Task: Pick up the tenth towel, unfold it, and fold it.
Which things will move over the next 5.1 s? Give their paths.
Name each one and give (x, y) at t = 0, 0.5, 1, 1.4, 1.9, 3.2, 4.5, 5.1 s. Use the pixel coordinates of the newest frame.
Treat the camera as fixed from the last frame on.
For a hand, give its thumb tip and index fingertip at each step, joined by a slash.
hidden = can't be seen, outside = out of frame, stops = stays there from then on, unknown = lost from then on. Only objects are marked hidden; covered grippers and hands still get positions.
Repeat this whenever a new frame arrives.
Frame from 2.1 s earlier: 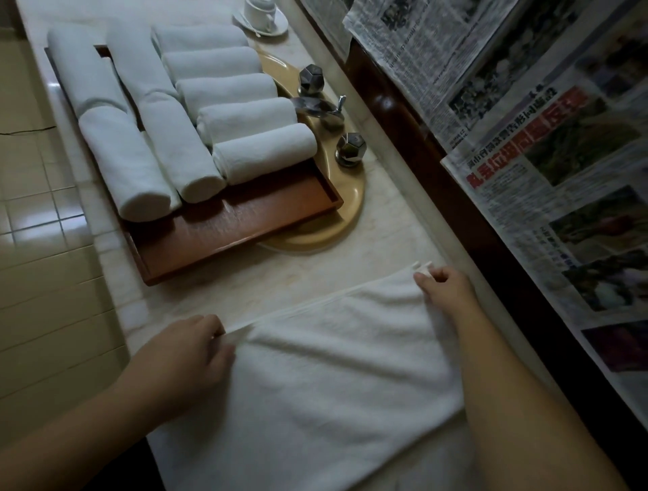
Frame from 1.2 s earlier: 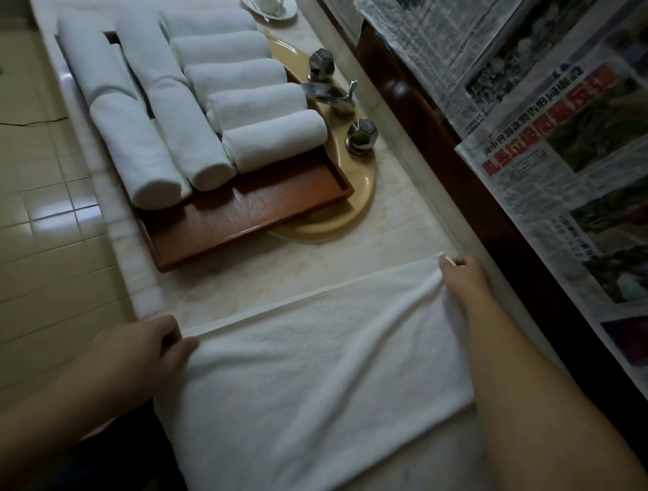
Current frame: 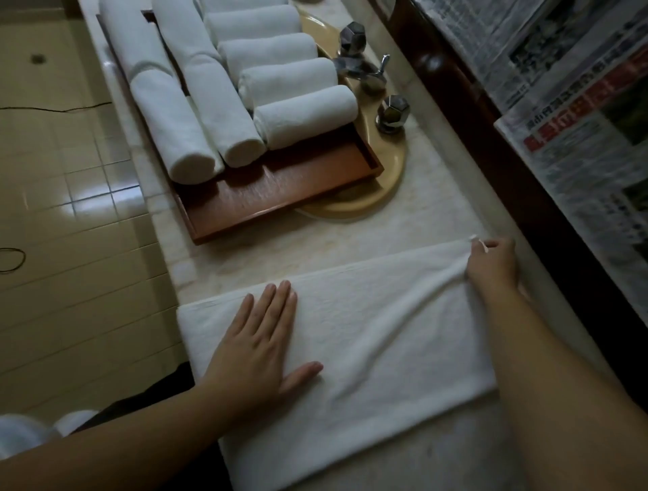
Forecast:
white hand towel: (349, 349) (342, 357) (345, 347) (337, 346) (345, 347) (351, 339) (369, 344) (367, 351)
left hand: (317, 360)/(289, 295) (328, 411)/(291, 299) (331, 411)/(292, 299) (331, 412)/(291, 300) (331, 411)/(292, 298) (338, 411)/(295, 294) (334, 438)/(328, 327) (324, 449)/(325, 332)
right hand: (478, 243)/(487, 248) (330, 312)/(373, 279) (436, 232)/(480, 234) (353, 300)/(399, 286) (452, 277)/(499, 280) (490, 330)/(533, 335) (435, 273)/(469, 255) (372, 302)/(414, 278)

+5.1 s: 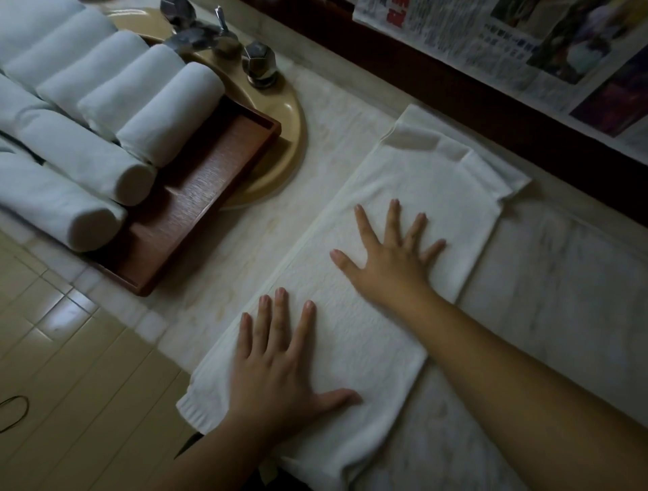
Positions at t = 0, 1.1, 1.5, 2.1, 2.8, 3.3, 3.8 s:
white hand towel: (354, 294) (372, 285) (361, 296) (362, 301) (362, 304) (365, 296) (362, 290)
left hand: (359, 395)/(309, 300) (264, 395)/(274, 336) (241, 401)/(251, 370) (235, 394)/(252, 368) (237, 426)/(256, 363) (292, 416)/(266, 317) (295, 426)/(260, 315)
right hand: (336, 250)/(363, 207) (379, 432)/(383, 390) (358, 448)/(365, 443) (342, 460)/(360, 431) (330, 476)/(375, 433) (331, 395)/(372, 360) (319, 296)/(356, 268)

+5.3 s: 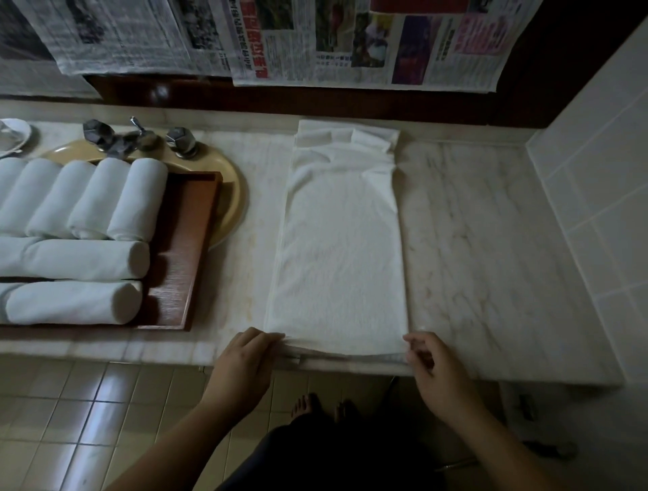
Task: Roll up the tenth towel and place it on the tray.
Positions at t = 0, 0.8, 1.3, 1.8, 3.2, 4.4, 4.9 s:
left hand: (276, 344)/(281, 337) (282, 359)/(294, 344) (280, 356)/(296, 337) (278, 357)/(294, 338) (327, 372)/(326, 339) (309, 319)/(308, 317) (291, 343)/(296, 318)
right hand: (404, 351)/(401, 340) (394, 364)/(388, 344) (403, 370)/(381, 342) (409, 366)/(388, 342) (364, 396)/(371, 342) (386, 332)/(376, 325) (404, 353)/(399, 330)

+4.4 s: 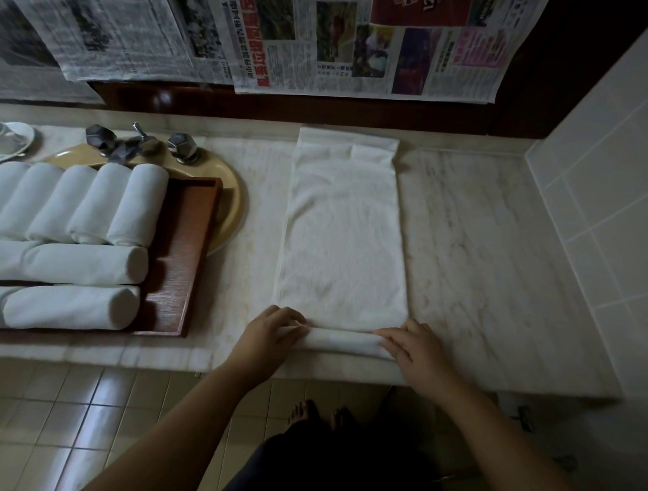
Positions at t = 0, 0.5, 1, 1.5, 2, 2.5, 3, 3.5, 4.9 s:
white hand towel: (344, 253) (343, 254) (343, 253) (344, 244) (344, 241) (342, 246) (339, 248) (339, 250) (339, 234)
left hand: (306, 327)/(305, 325) (288, 351)/(293, 326) (285, 331)/(283, 322) (282, 302)/(276, 301) (298, 329)/(306, 310) (297, 323)/(300, 313) (294, 306)/(289, 306) (285, 325)/(283, 302) (279, 272)/(273, 265)
right hand: (383, 341)/(373, 334) (401, 363)/(396, 339) (403, 360)/(400, 346) (402, 317)/(403, 320) (387, 342)/(372, 314) (388, 338)/(376, 319) (390, 313)/(400, 314) (396, 334)/(393, 313) (397, 277)/(396, 282)

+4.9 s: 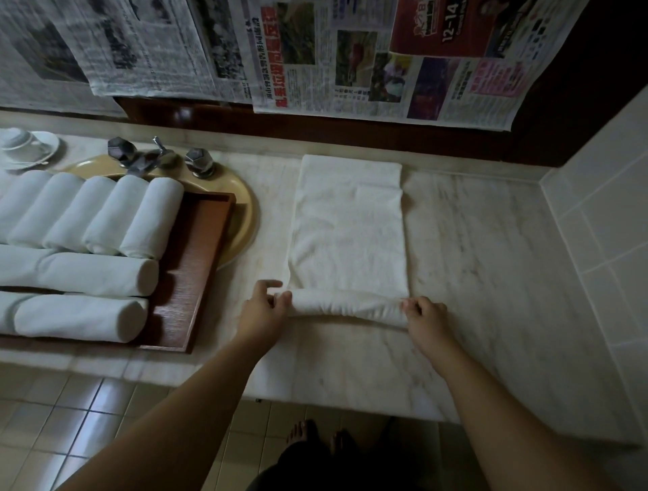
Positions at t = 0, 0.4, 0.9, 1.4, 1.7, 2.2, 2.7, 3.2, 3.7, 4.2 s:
white hand towel: (349, 255) (349, 254) (348, 271) (348, 266) (348, 269) (348, 278) (349, 274) (350, 278) (348, 273) (344, 279)
left hand: (287, 291)/(282, 283) (295, 317)/(303, 295) (298, 329)/(299, 309) (301, 292)/(297, 294) (300, 331)/(296, 304) (289, 312)/(293, 303) (290, 306)/(302, 299) (296, 320)/(300, 294) (286, 290)/(296, 291) (295, 312)/(290, 305)
right hand: (407, 302)/(405, 306) (395, 331)/(385, 303) (387, 342)/(388, 321) (397, 305)/(402, 306) (395, 345)/(401, 317) (400, 339)/(397, 324) (406, 318)/(397, 312) (397, 343)/(398, 314) (401, 300)/(402, 299) (402, 318)/(405, 308)

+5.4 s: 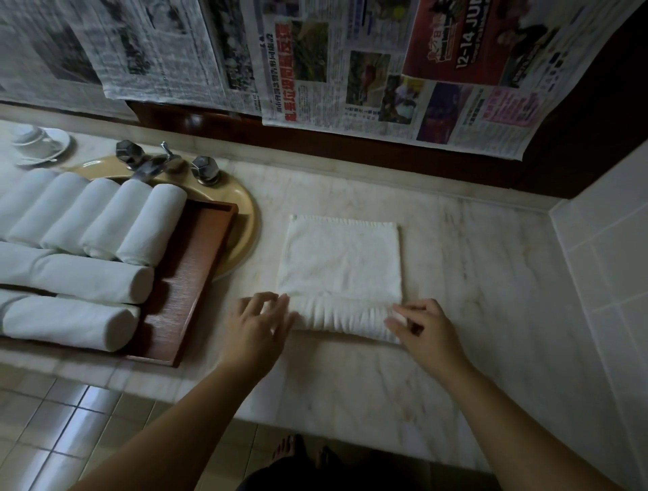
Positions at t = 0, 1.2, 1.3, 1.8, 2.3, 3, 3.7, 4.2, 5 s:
white hand towel: (341, 289) (341, 280) (344, 281) (345, 277) (347, 265) (346, 261) (347, 254) (347, 265) (345, 300)
left hand: (291, 316)/(284, 301) (287, 291)/(285, 285) (292, 305)/(290, 285) (297, 290)/(295, 271) (301, 247)/(298, 255) (304, 285)/(305, 250) (297, 269)/(302, 249) (316, 278)/(313, 252) (302, 315)/(294, 288)
right hand: (388, 325)/(393, 309) (392, 310)/(388, 300) (393, 320)/(392, 302) (392, 317)/(394, 293) (398, 272)/(393, 279) (363, 296)/(380, 262) (370, 282)/(378, 254) (363, 295)/(378, 269) (382, 333)/(386, 300)

